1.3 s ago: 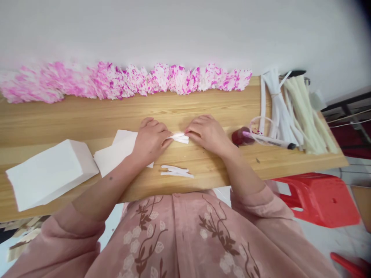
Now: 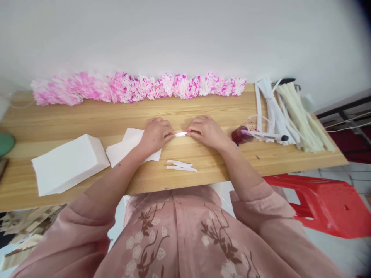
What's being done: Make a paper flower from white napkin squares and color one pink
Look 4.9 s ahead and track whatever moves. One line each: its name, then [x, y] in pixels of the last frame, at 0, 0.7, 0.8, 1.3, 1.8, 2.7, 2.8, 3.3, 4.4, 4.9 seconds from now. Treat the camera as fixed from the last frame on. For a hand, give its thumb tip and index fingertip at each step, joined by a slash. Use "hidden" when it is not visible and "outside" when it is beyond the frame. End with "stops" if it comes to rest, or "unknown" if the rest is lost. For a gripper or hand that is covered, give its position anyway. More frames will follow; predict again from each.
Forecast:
pleated white napkin: [180, 134] [178, 134] [176, 133] [171, 135] [171, 135] [173, 135] [173, 135] [172, 135] [178, 134] [182, 133]
left hand: [175, 134]/[174, 136] [174, 132]/[172, 136] [173, 132]/[172, 135] [166, 130]/[166, 128] [168, 130]/[168, 132] [168, 132]/[167, 135] [168, 131]/[167, 136] [169, 138]/[169, 135] [178, 134]/[175, 136] [174, 133]/[174, 137]
right hand: [186, 133]/[186, 133] [179, 135]/[181, 134] [178, 135]/[180, 134] [179, 134]/[182, 134] [178, 133]/[181, 134] [179, 135]/[181, 134] [180, 134]/[181, 135] [180, 134]/[181, 134] [179, 133]/[180, 133] [190, 132]/[190, 133]

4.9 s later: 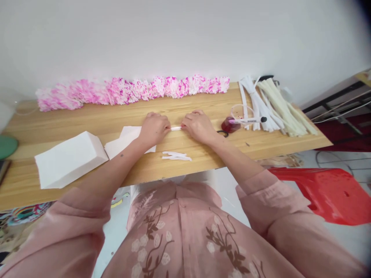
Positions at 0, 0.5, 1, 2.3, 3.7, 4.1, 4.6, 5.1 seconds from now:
pleated white napkin: [176, 128] [176, 129] [176, 128] [164, 126] [163, 109] [164, 109] [166, 108] [167, 107]
short white pipe cleaner: hidden hidden hidden hidden hidden [175, 154] [181, 141] [158, 119]
left hand: [168, 128]/[168, 132] [169, 129]/[168, 132] [170, 128]/[170, 131] [160, 113]/[164, 117] [154, 114]/[155, 117] [155, 113]/[155, 117] stops
right hand: [182, 126]/[183, 128] [187, 138]/[184, 136] [180, 153]/[179, 152] [175, 124]/[174, 125] [184, 147]/[184, 148] [180, 157]/[181, 155] [185, 142]/[183, 145] [160, 124]/[162, 124]

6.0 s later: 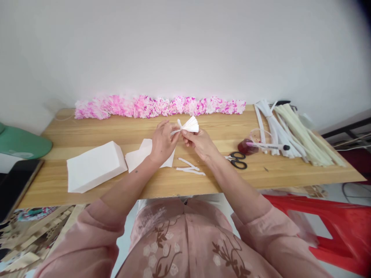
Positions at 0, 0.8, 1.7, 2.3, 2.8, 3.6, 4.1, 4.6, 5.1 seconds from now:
pleated white napkin: [189, 126] [190, 128] [190, 129] [191, 130] [188, 128] [183, 133] [182, 134] [180, 133] [178, 132]
left hand: [177, 131]/[179, 130] [182, 134]/[181, 131] [182, 132]/[177, 129] [181, 132]/[183, 133] [184, 131]/[186, 131] [188, 139]/[191, 130] [189, 139]/[191, 129] [191, 138]/[189, 128] [187, 133]/[186, 128]
right hand: [181, 131]/[183, 133] [183, 137]/[182, 122] [184, 134]/[185, 135] [186, 132]/[186, 136] [186, 130]/[189, 133] [181, 137]/[182, 135] [182, 139]/[182, 137] [182, 137]/[181, 139] [179, 136]/[182, 143]

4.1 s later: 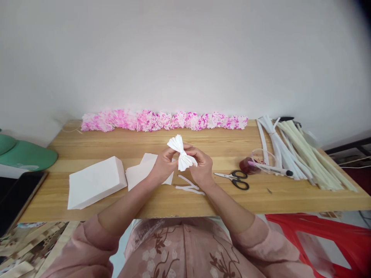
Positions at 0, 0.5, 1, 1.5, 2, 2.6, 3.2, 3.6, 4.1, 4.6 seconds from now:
pleated white napkin: [182, 153] [180, 152] [178, 151] [178, 152] [178, 148] [189, 156] [183, 159] [193, 164] [187, 159] [187, 156]
short white pipe cleaner: [182, 152] [180, 152] hidden hidden hidden [190, 156] [185, 158] stops
left hand: [188, 159]/[191, 149] [191, 160]/[189, 148] [186, 154]/[186, 148] [185, 152]/[185, 148] [183, 149]/[184, 140] [185, 152]/[182, 162] [188, 158]/[184, 159] [188, 160]/[190, 161] [193, 162]/[188, 163] [191, 161]/[187, 162]
right hand: [181, 158]/[182, 157] [181, 156]/[181, 158] [179, 155]/[182, 161] [178, 156]/[183, 162] [178, 154]/[182, 157] [194, 157]/[191, 157] [193, 159]/[193, 161] stops

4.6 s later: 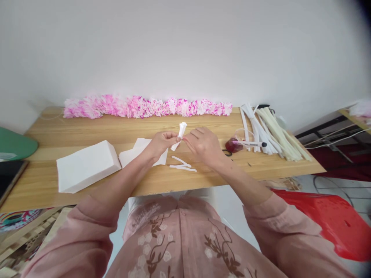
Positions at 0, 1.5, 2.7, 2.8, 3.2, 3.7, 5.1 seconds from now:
pleated white napkin: [180, 136] [173, 129] [180, 125] [170, 127] [174, 134] [177, 135] [176, 130]
short white pipe cleaner: [180, 138] [179, 129] [178, 128] [177, 128] [180, 133] [183, 134] [181, 129]
left hand: [184, 139]/[180, 142] [179, 128]/[174, 134] [179, 128]/[174, 132] [176, 126]/[172, 133] [181, 133]/[177, 137] [183, 132]/[179, 136] [182, 128]/[178, 135]
right hand: [185, 138]/[187, 143] [183, 133]/[181, 128] [182, 129]/[182, 134] [184, 128]/[182, 126] [186, 132]/[182, 133] [189, 136]/[185, 140] [183, 129]/[182, 128]

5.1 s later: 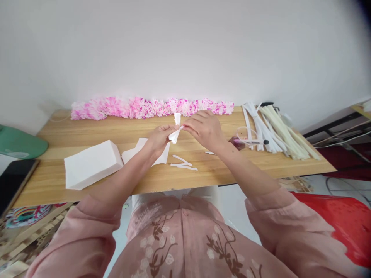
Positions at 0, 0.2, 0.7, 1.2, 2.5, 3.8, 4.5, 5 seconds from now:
pleated white napkin: [176, 128] [176, 129] [179, 126] [174, 126] [173, 127] [171, 126] [184, 129] [174, 125]
left hand: [182, 126]/[178, 134] [182, 127]/[178, 134] [182, 124]/[180, 130] [180, 124]/[176, 130] [178, 125]/[174, 131] [175, 126]/[172, 129] [178, 130]/[176, 133] [171, 127]/[171, 131]
right hand: [182, 127]/[182, 127] [181, 127]/[183, 128] [184, 127]/[190, 134] [190, 127]/[186, 122] [184, 130]/[181, 124] [179, 133]/[177, 124] [181, 134]/[179, 137] [202, 163]/[193, 159]

